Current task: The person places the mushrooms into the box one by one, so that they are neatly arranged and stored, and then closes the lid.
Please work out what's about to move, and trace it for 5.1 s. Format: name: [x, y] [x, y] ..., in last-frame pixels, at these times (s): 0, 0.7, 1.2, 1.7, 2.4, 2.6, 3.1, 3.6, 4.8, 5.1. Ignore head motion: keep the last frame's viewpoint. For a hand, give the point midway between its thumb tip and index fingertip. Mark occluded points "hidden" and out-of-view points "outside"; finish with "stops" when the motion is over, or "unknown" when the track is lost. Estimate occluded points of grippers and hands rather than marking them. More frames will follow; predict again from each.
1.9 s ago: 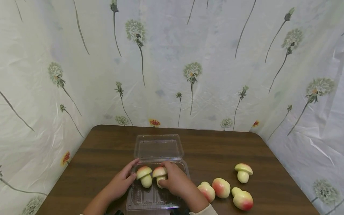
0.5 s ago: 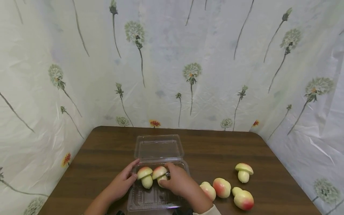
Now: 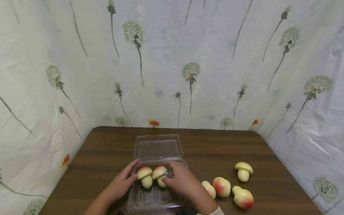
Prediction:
right hand: [170, 168] [175, 164] [186, 159] [199, 156] [225, 151] [228, 152] [234, 154] [240, 156] [243, 165] [243, 166]

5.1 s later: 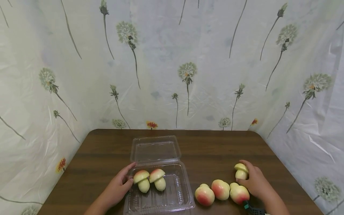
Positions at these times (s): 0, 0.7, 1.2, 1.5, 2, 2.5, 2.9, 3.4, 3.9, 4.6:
yellow and red toy mushroom: [241, 171] [242, 170] [241, 166] [238, 164] [230, 160] [221, 161] [211, 162] [198, 164] [190, 167] [181, 172]
right hand: [242, 168] [243, 165] [243, 163] [240, 161] [232, 156] [224, 158] [214, 160] [203, 161] [195, 165] [187, 170]

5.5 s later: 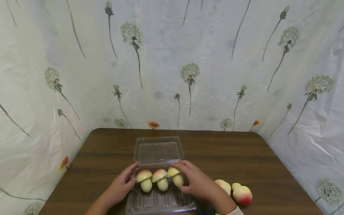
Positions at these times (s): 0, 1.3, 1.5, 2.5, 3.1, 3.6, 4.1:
right hand: [181, 173] [181, 175] [181, 174] [182, 173] [186, 170] [192, 172] [199, 176]

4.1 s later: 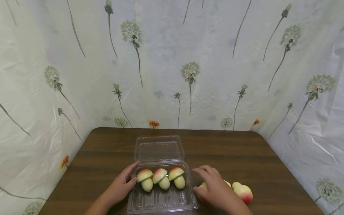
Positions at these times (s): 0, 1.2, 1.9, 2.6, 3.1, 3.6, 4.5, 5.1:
yellow and red toy mushroom: [243, 193] [243, 193] [243, 193] [243, 193] [242, 192] [244, 189] [239, 179] [227, 177]
right hand: [199, 176] [229, 178] [240, 181] [242, 185] [241, 187] [243, 185] [238, 175] [227, 173]

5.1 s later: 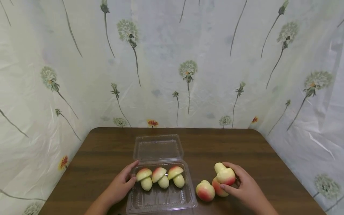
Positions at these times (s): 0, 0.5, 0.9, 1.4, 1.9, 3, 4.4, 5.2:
yellow and red toy mushroom: [225, 174] [213, 175] [203, 176] [192, 180] [180, 186] [162, 191] [147, 193] [146, 196]
right hand: [226, 171] [214, 172] [204, 174] [194, 178] [184, 184] [165, 189] [151, 191] [151, 193]

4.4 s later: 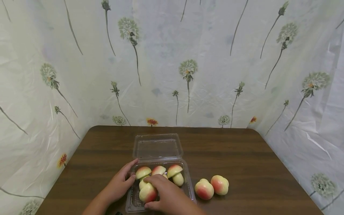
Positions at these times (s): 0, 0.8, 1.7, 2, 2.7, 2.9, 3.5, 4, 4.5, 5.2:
right hand: [151, 189] [151, 191] [153, 190] [153, 189] [158, 182] [162, 179] [173, 174] [181, 173] [191, 171] [203, 168]

